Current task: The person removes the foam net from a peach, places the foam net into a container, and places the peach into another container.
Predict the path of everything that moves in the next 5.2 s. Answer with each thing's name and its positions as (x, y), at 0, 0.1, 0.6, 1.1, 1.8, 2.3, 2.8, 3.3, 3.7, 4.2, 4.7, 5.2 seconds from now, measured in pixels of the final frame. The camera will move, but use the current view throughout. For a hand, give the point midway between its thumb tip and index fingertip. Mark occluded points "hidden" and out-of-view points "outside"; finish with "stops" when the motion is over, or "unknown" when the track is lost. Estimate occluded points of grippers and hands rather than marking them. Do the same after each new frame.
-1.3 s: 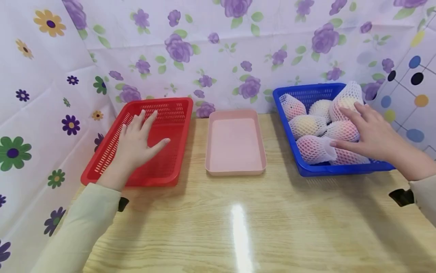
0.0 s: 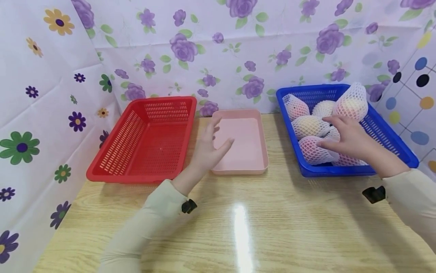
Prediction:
pink peach: (313, 149) (313, 149) (313, 149) (313, 149) (311, 148) (310, 149) (309, 148) (310, 147) (311, 145) (314, 142) (318, 139) (314, 142)
white foam net: (317, 150) (317, 150) (317, 150) (317, 150) (311, 148) (310, 148) (309, 147) (310, 147) (311, 145) (314, 142) (317, 139) (313, 142)
left hand: (225, 127) (230, 130) (253, 135) (273, 142) (291, 146) (294, 147) (294, 147) (293, 147) (293, 147) (294, 148) (290, 149) (275, 143)
right hand: (314, 132) (313, 133) (305, 138) (304, 142) (303, 147) (302, 149) (300, 149) (301, 148) (303, 146) (309, 141) (312, 138) (307, 140)

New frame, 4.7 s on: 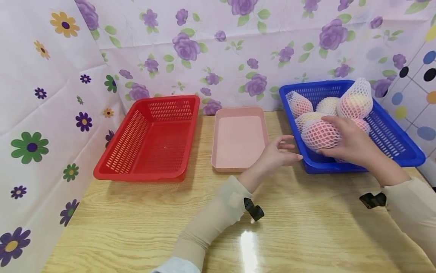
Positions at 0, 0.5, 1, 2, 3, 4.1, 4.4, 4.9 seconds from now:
pink peach: (322, 136) (317, 139) (306, 146) (277, 154) (251, 157) (222, 145) (206, 136) (173, 131)
white foam net: (321, 136) (316, 139) (304, 146) (279, 154) (262, 156) (248, 144) (246, 131) (241, 108)
left hand: (294, 147) (279, 140) (271, 143) (258, 152) (242, 156) (218, 144) (204, 135) (172, 129)
right hand: (316, 136) (310, 137) (298, 145) (275, 152) (260, 152) (260, 140) (256, 126) (249, 105)

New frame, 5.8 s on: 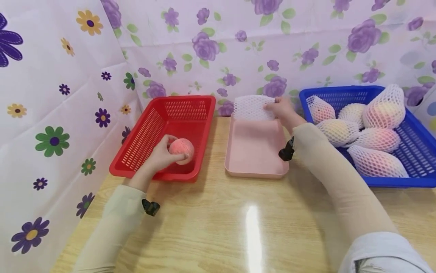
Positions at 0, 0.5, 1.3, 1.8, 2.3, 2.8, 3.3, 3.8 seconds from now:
pink peach: (181, 151) (185, 157) (186, 161) (187, 161) (186, 162) (184, 166) stops
white foam net: (254, 108) (253, 116) stops
left hand: (181, 147) (184, 153) (186, 158) (187, 157) (188, 157) (186, 147) (205, 138) (227, 137)
right hand: (261, 106) (261, 116) (263, 120) (265, 116) (264, 110) (262, 101) (270, 99) (292, 93)

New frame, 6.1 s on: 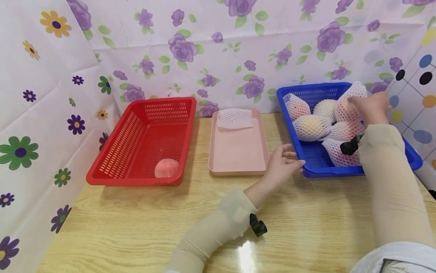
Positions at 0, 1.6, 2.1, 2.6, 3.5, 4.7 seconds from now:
pink and yellow peach: (348, 109) hidden hidden (346, 100) (337, 112) (312, 134)
white foam net: (350, 102) hidden hidden (347, 94) (334, 106) (308, 128)
left hand: (294, 153) (297, 153) (297, 153) (296, 153) (288, 145) (287, 137)

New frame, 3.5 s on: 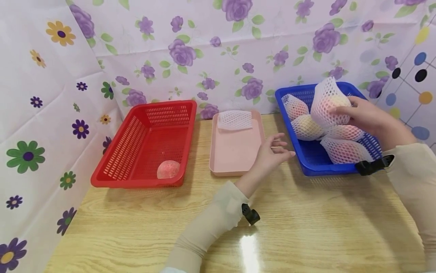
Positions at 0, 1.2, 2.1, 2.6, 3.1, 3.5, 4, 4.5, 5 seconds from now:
pink and yellow peach: (332, 110) (307, 132) (283, 148) (266, 153) (255, 153) (254, 156) (254, 157) (251, 153) (246, 151)
white foam net: (330, 105) (303, 126) (280, 145) (263, 152) (254, 153) (254, 156) (253, 157) (248, 153) (241, 151)
left hand: (286, 144) (285, 136) (266, 149) (253, 155) (247, 157) (247, 159) (243, 158) (240, 155) (235, 150)
right hand: (325, 109) (302, 127) (281, 143) (265, 148) (256, 147) stops

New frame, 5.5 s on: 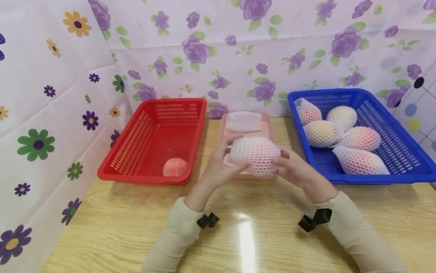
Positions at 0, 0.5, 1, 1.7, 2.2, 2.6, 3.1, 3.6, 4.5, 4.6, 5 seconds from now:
pink and yellow peach: (259, 155) (262, 156) (260, 157) (256, 154) (252, 152) (249, 151) (240, 150) (230, 143) (191, 135) (184, 134) (159, 129)
white foam net: (254, 155) (256, 155) (257, 157) (256, 155) (258, 153) (259, 153) (262, 151) (268, 144) (268, 120) (264, 117) (256, 108)
left hand: (243, 148) (227, 149) (237, 155) (242, 156) (243, 153) (239, 150) (236, 146) (222, 139) (187, 131) (180, 130) (158, 125)
right hand: (262, 151) (265, 151) (266, 152) (263, 150) (267, 154) (263, 150) (267, 149) (275, 142) (277, 120) (274, 117) (265, 107)

